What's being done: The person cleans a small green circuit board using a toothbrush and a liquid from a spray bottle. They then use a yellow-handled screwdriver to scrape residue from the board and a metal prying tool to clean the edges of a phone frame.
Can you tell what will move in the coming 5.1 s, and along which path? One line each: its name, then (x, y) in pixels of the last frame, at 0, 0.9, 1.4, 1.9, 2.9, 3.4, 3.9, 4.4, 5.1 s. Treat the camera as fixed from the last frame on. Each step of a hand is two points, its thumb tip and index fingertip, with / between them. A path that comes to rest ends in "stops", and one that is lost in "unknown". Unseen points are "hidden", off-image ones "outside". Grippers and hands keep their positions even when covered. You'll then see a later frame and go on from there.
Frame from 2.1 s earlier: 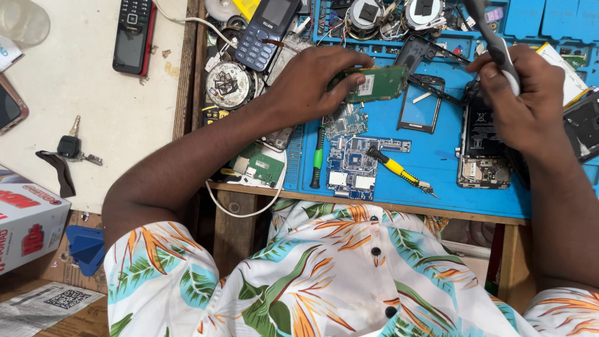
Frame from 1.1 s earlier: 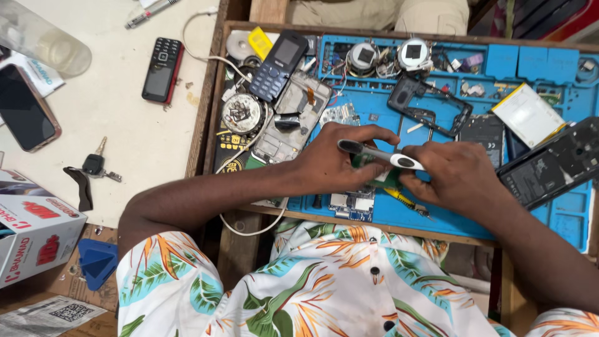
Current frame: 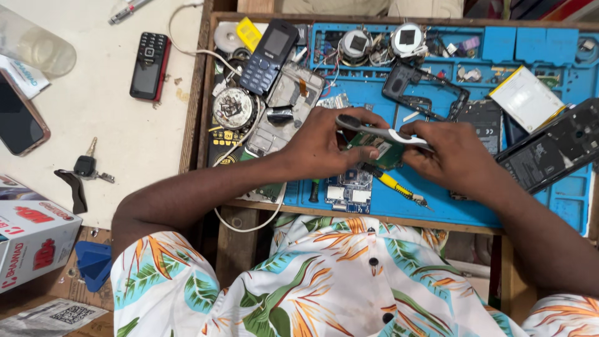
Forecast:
small green circuit board with screen: (377, 150) (380, 126) (373, 129) (372, 135) (377, 138) (382, 140) (380, 134) (376, 136) (379, 141)
gray and white toothbrush: (387, 135) (430, 113) (400, 148) (396, 128) (395, 126) (405, 121) (413, 117) (403, 123) (404, 125)
left hand: (380, 155)/(386, 127) (366, 129)/(366, 103) (372, 126)/(379, 85) (374, 135)/(380, 95) (386, 135)/(392, 95) (384, 135)/(393, 94) (376, 124)/(375, 85) (381, 130)/(382, 93) (383, 136)/(387, 102)
right hand: (406, 157)/(406, 133) (421, 146)/(423, 132) (415, 166)/(405, 154) (414, 156)/(405, 144) (402, 155)/(407, 148) (412, 159)/(404, 150) (417, 149)/(404, 147) (409, 153)/(404, 149) (407, 157)/(403, 150)

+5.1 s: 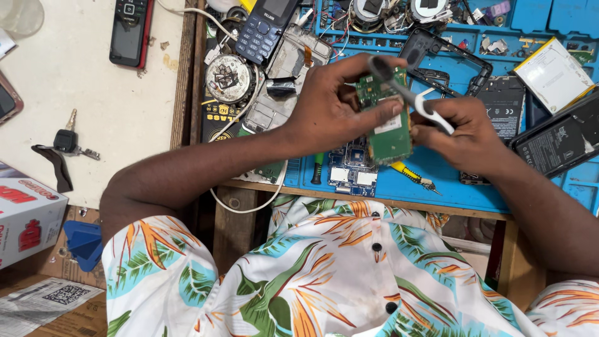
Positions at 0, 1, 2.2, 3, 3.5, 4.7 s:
small green circuit board with screen: (386, 116) (419, 101) (397, 111) (391, 105) (385, 105) (389, 98)
gray and white toothbrush: (414, 97) (464, 47) (440, 67) (446, 66) (438, 75) (436, 81)
left hand: (391, 111)/(398, 71) (365, 126)/(397, 124) (401, 147)/(403, 89) (395, 139)/(395, 87) (380, 89)/(404, 112) (374, 100)/(392, 86)
right hand: (415, 134)/(410, 126) (451, 105)/(451, 81) (436, 112)/(433, 88) (438, 110)/(437, 88) (431, 114)/(438, 94) (437, 112)/(442, 99)

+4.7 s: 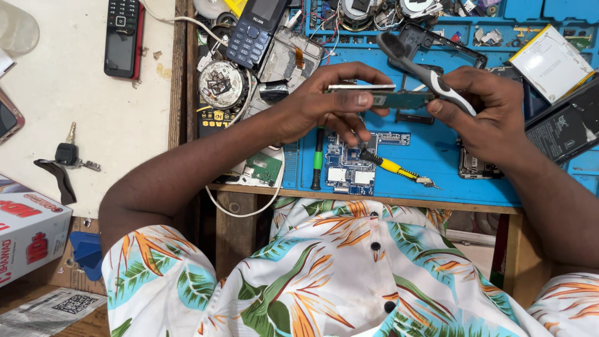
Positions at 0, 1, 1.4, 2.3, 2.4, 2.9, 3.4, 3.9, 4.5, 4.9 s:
small green circuit board with screen: (382, 96) (361, 71) (373, 82) (371, 85) (371, 85) (377, 95) (376, 97) (376, 99) (377, 101) (373, 96)
gray and white toothbrush: (429, 77) (397, 106) (395, 102) (376, 113) (374, 116) (361, 128) (363, 127) (363, 129) (362, 133) (385, 107)
left hand: (364, 100)/(384, 84) (363, 76)/(376, 51) (375, 105)/(380, 54) (381, 108)/(375, 60) (384, 108)/(375, 68) (391, 120)/(378, 81) (390, 121)/(376, 89) (390, 124)/(373, 93) (391, 123)/(378, 82) (385, 114)/(380, 62)
right hand: (432, 108)/(436, 95) (407, 123)/(411, 106) (395, 125)/(400, 103) (401, 127)/(399, 104) (399, 127)/(400, 105) (390, 141)/(403, 118) (391, 140)/(404, 120) (389, 142)/(406, 122) (398, 143)/(404, 119) (412, 122)/(406, 104)

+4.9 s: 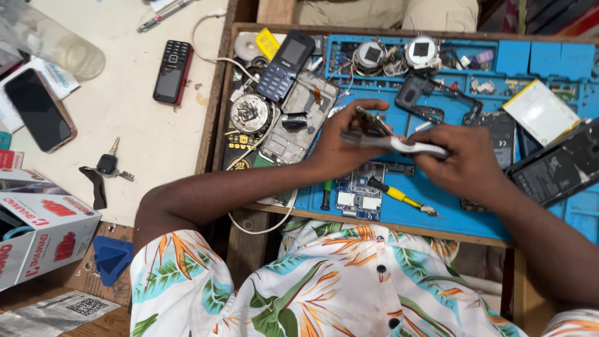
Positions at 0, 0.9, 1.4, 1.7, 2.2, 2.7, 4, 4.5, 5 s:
gray and white toothbrush: (394, 143) (397, 124) (381, 142) (378, 145) (383, 149) (379, 154) (372, 153) (391, 148) (428, 94)
left hand: (395, 148)/(390, 104) (392, 142)/(383, 106) (401, 144)/(386, 110) (401, 150)/(385, 108) (398, 155)/(391, 106) (401, 157)/(392, 108) (402, 157)/(390, 112) (397, 160)/(391, 102) (379, 135)/(377, 105)
right hand: (418, 157)/(412, 142) (412, 150)/(414, 135) (401, 160)/(415, 155) (400, 165)/(413, 157) (410, 164)/(404, 145) (407, 166)/(413, 155) (397, 168)/(408, 158) (424, 149)/(425, 138) (459, 122)/(450, 116)

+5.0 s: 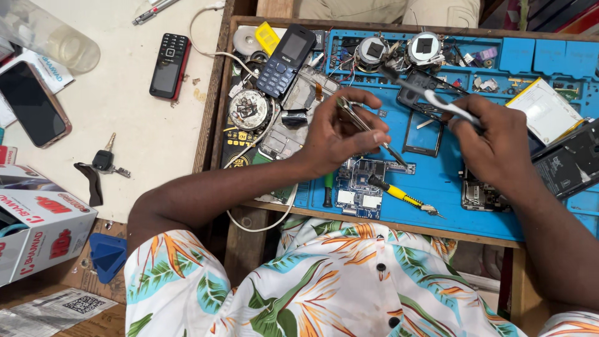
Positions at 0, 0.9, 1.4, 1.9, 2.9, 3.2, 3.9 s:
small green circuit board with screen: (373, 131) (362, 105) (364, 105) (361, 105) (370, 137) stops
gray and white toothbrush: (428, 95) (376, 122) (376, 122) (376, 122) (376, 122) (376, 122) (395, 92)
yellow-handled screwdriver: (401, 194) (401, 190) (449, 148) (432, 159) (470, 129) (446, 129) (439, 134)
left hand: (377, 136)/(376, 104) (363, 103)/(355, 91) (372, 107)/(361, 103) (372, 103)/(365, 103) (382, 145)/(383, 86) (384, 142)/(389, 102) (383, 146)/(386, 106)
right hand: (458, 122)/(450, 116) (403, 203)/(398, 186) (444, 154)/(462, 148) (427, 164)/(440, 169) (454, 140)/(463, 121) (441, 138)/(447, 110) (432, 147)/(449, 111)

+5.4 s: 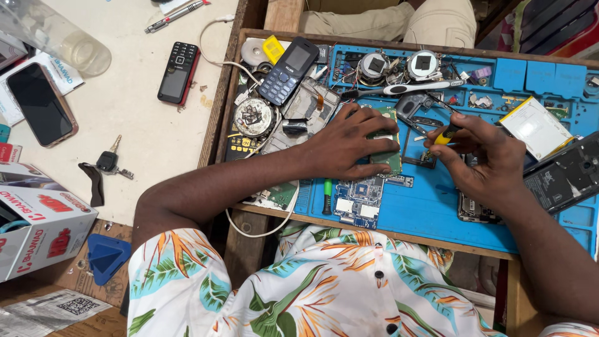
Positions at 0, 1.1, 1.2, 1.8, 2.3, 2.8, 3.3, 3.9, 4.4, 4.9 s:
small green circuit board with screen: (384, 141) (384, 141) (384, 142) (383, 141) (384, 142) (384, 141) (376, 151) (373, 157) (376, 154) (376, 152)
yellow-handled screwdriver: (444, 138) (432, 142) (440, 139) (433, 144) (433, 142) (433, 139) (437, 140) (441, 142) (447, 141) (447, 141)
left hand: (387, 173)/(394, 148) (385, 175)/(392, 150) (386, 174)/(392, 150) (385, 176)/(390, 151) (386, 174)/(391, 151) (383, 165)/(400, 149) (357, 171)/(394, 144) (363, 165)/(384, 149) (363, 166)/(374, 156) (367, 170)/(391, 139)
right hand: (438, 147)/(453, 113) (427, 155)/(448, 130) (430, 150)/(461, 124) (425, 156)/(450, 131) (426, 154)/(450, 128) (426, 153)/(450, 124) (428, 153)/(457, 123) (424, 148)/(456, 108) (436, 155)/(467, 125) (436, 153)/(467, 118)

